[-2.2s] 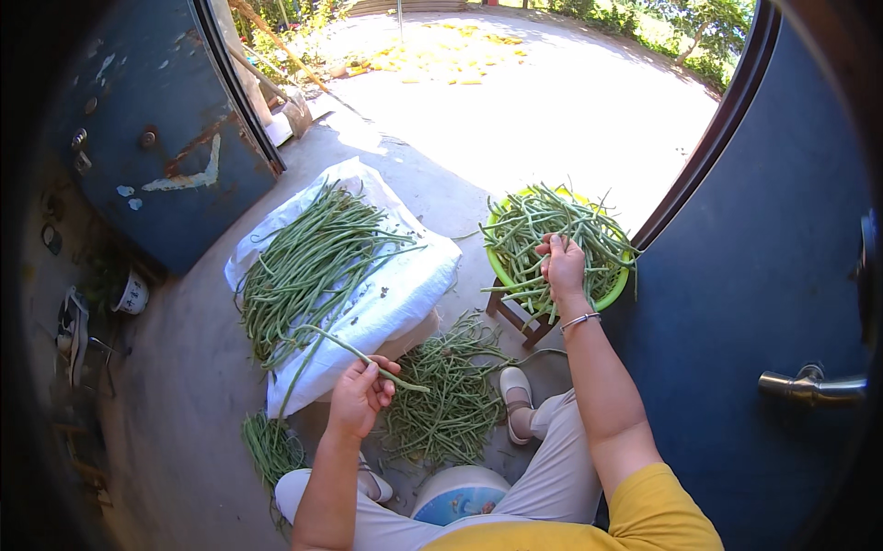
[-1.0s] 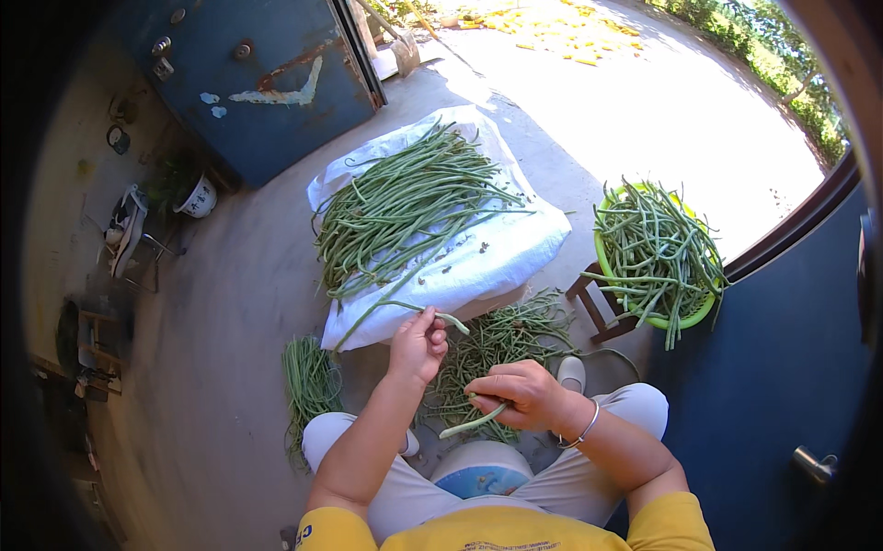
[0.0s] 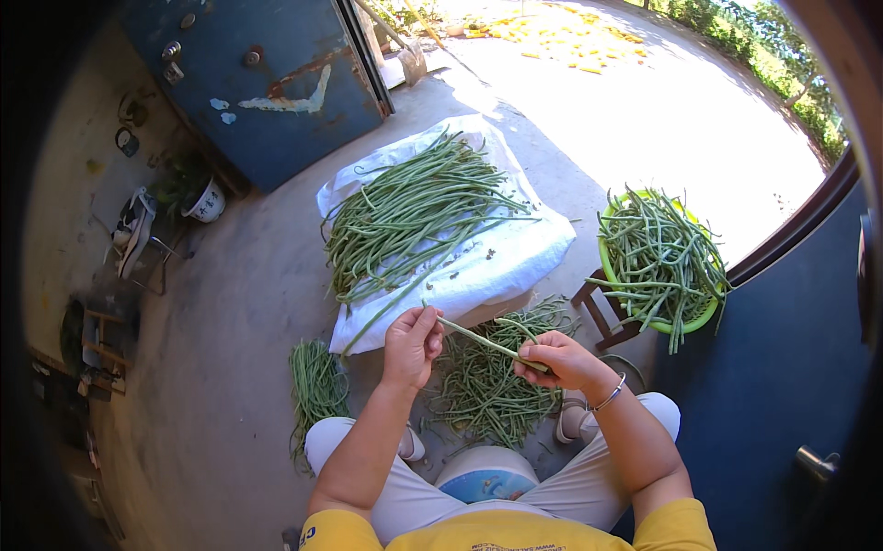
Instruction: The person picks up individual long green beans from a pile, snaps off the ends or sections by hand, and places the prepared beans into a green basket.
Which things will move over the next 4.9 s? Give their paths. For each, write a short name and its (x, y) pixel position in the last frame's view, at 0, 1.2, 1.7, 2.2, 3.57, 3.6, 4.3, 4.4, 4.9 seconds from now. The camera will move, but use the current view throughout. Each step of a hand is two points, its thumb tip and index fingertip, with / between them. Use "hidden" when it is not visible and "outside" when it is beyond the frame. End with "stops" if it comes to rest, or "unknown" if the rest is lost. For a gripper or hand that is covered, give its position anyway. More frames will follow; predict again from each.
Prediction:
long green bean: (483, 340) (654, 253) hidden hidden hidden hidden hidden hidden hidden
long green bean: (384, 310) (390, 308) (465, 352) (469, 364) (457, 355) (457, 355) (465, 353) (468, 353) (495, 346)
short green bean piece: (524, 335) hidden (523, 315) (499, 347) (492, 363) (492, 363) (496, 359) (494, 359) (505, 338)
left hand: (426, 308)/(438, 313) (405, 304)/(398, 296) (457, 370)/(454, 368) (466, 372)/(458, 367) (443, 341)/(449, 342) (441, 340)/(446, 341) (446, 337)/(452, 349) (453, 340)/(457, 352) (446, 340)/(456, 366)
right hand: (523, 351)/(522, 371) (661, 257)/(649, 262) (511, 326)/(506, 342) (494, 365)/(493, 367) (492, 384)/(498, 378) (492, 384)/(499, 377) (500, 373)/(509, 365) (502, 372)/(511, 364) (505, 357)/(514, 351)

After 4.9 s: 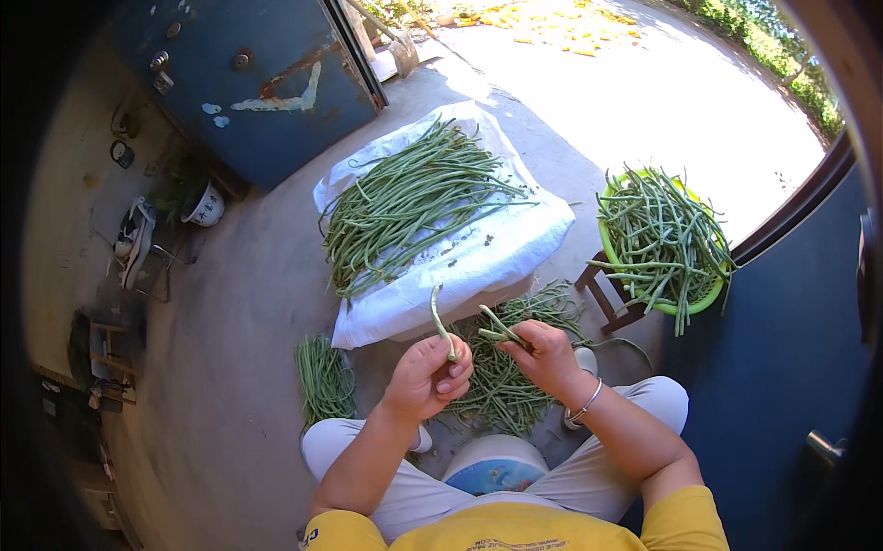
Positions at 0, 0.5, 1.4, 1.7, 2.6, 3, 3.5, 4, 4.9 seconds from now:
long green bean: (494, 335) (489, 338) (487, 330) (496, 338) (500, 352) (512, 322) (523, 296) (527, 295) (513, 286)
short green bean piece: (504, 326) (511, 331) (559, 285) (525, 299) (538, 300) (569, 277) hidden hidden hidden
left hand: (442, 331)/(453, 357) (423, 310)/(438, 314) (478, 346)/(490, 357) (488, 356)/(499, 366) (502, 366)/(508, 356) (478, 356)/(485, 360) (409, 351)/(417, 344) (354, 316)/(404, 312) (379, 320)/(381, 317)
right hand: (504, 345)/(513, 339) (492, 356)/(495, 358) (532, 303)/(532, 313) (507, 316)/(507, 328) (516, 318)/(515, 329) (549, 289)/(533, 289) (618, 246)/(605, 247) (632, 240)/(625, 256) (637, 240)/(630, 257)

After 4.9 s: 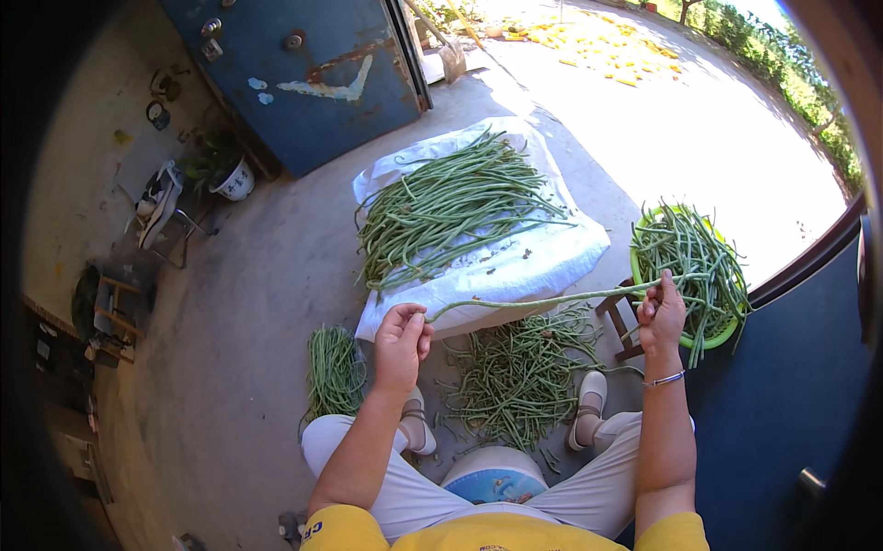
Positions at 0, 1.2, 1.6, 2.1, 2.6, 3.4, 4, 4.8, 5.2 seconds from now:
long green bean: (555, 299) (679, 238) hidden hidden hidden hidden hidden hidden hidden
long green bean: hidden hidden hidden (484, 240) (530, 265) (561, 343) (529, 342) (540, 344) (543, 350)
short green bean piece: hidden hidden (641, 277) (639, 256) (592, 264) (579, 296) (554, 324) (546, 316) (566, 300)
left hand: (420, 314)/(422, 311) (437, 314)/(437, 312) (447, 328)/(445, 316) (472, 249)/(468, 247) (502, 287)/(497, 279) (535, 377)/(537, 359) (480, 313)/(485, 320) (468, 318)/(484, 337) (524, 370)/(535, 374)
right hand: (670, 272)/(662, 287) (726, 276)/(717, 273) (651, 275)/(646, 278) (622, 258)/(614, 258) (580, 275)/(567, 279) (567, 311)/(559, 323) (541, 348)/(540, 356) (542, 335)/(535, 349) (558, 310)/(544, 311)

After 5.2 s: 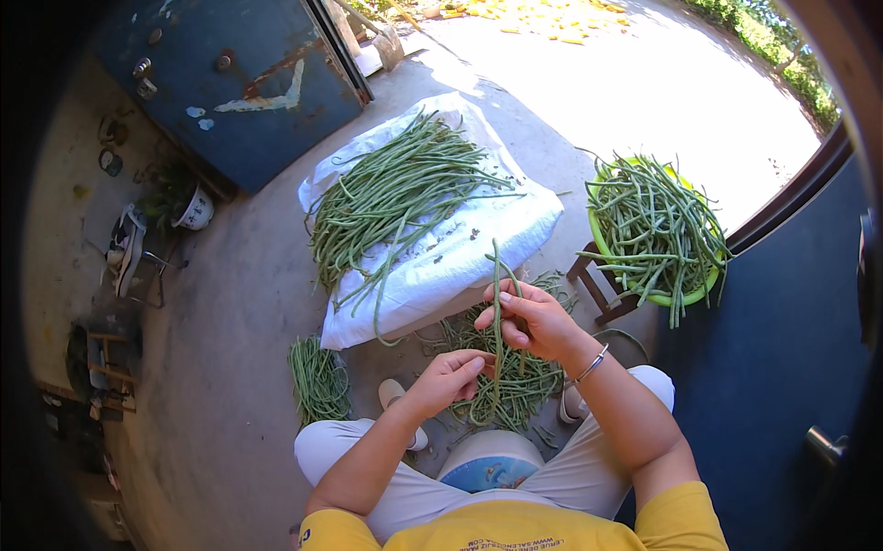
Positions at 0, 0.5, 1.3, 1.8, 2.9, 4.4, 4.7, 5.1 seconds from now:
long green bean: (498, 337) (492, 336) (524, 306) (524, 311) (522, 295) hidden hidden hidden
long green bean: (384, 280) (384, 280) (384, 280) (384, 280) (384, 280) (386, 288) (425, 329) (463, 333)
short green bean piece: (513, 281) (570, 232) hidden hidden hidden (550, 237) (510, 261) (500, 281)
left hand: (482, 360)/(497, 362) (474, 373)/(483, 371) (424, 364)/(434, 369) (423, 370)/(437, 366) (411, 368)/(416, 345) (385, 279)/(389, 268) (416, 338)/(425, 320) (461, 347)/(466, 328)
right hand: (506, 293)/(491, 297) (559, 242)/(547, 239) (658, 208)/(655, 214) (653, 205)/(653, 215) (641, 205)/(639, 210) (551, 229)/(539, 244) (494, 272)/(492, 287) (482, 299)/(484, 314)

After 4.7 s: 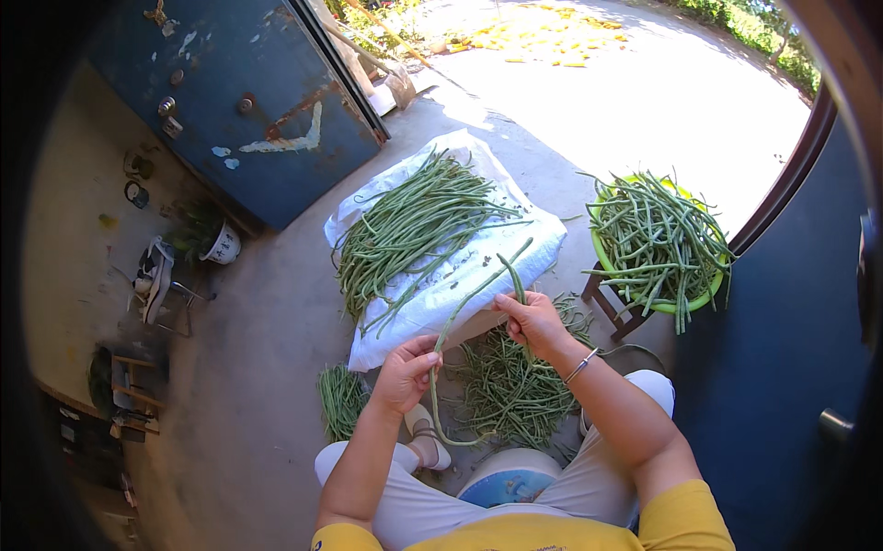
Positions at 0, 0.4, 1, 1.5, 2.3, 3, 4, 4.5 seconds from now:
long green bean: (440, 344) (474, 347) (443, 353) (467, 358) (457, 355) (451, 350) (443, 355) (445, 372)
short green bean piece: (516, 282) (509, 301) (498, 331) (510, 300) (512, 301) (487, 334) (466, 396) (494, 352)
left hand: (434, 355)/(442, 339) (475, 362)/(479, 346) (440, 361)/(448, 346) (460, 378)/(472, 366) (462, 360)/(462, 356) (447, 345)/(458, 347) (439, 345)/(449, 349) (437, 339)/(450, 338)
right hand: (502, 293)/(501, 308) (492, 318)/(496, 332) (499, 348)/(504, 342) (494, 315)/(492, 325) (504, 313)/(504, 330) (486, 348)/(482, 370) (485, 398)/(484, 386) (489, 364)/(492, 364)

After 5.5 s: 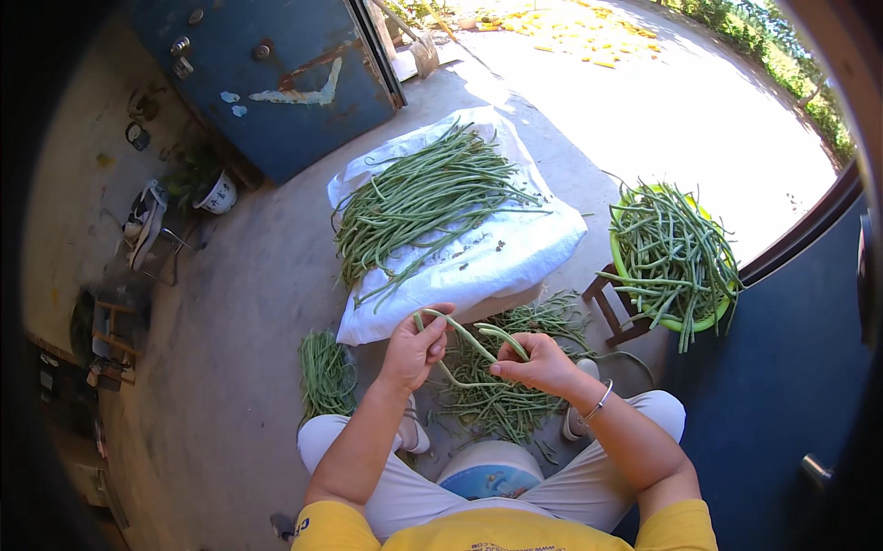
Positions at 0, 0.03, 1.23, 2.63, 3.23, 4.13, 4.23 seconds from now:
long green bean: (453, 331) (454, 331) (455, 374) (507, 344) (514, 334) (569, 295) (615, 272)
short green bean piece: (508, 339) (507, 340) (637, 283) (542, 298) (545, 299) (618, 278) (634, 275)
left hand: (440, 319)/(449, 310) (441, 319)/(450, 310) (423, 305)/(451, 312) (494, 370)/(506, 378) (499, 375)/(509, 378) (508, 357)/(509, 352) (522, 382)/(529, 376)
right hand: (494, 369)/(504, 368) (495, 369)/(505, 368) (666, 253)/(651, 256) (521, 317)/(513, 323) (524, 313)/(523, 319) (600, 268)/(593, 270) (624, 260)/(617, 261)

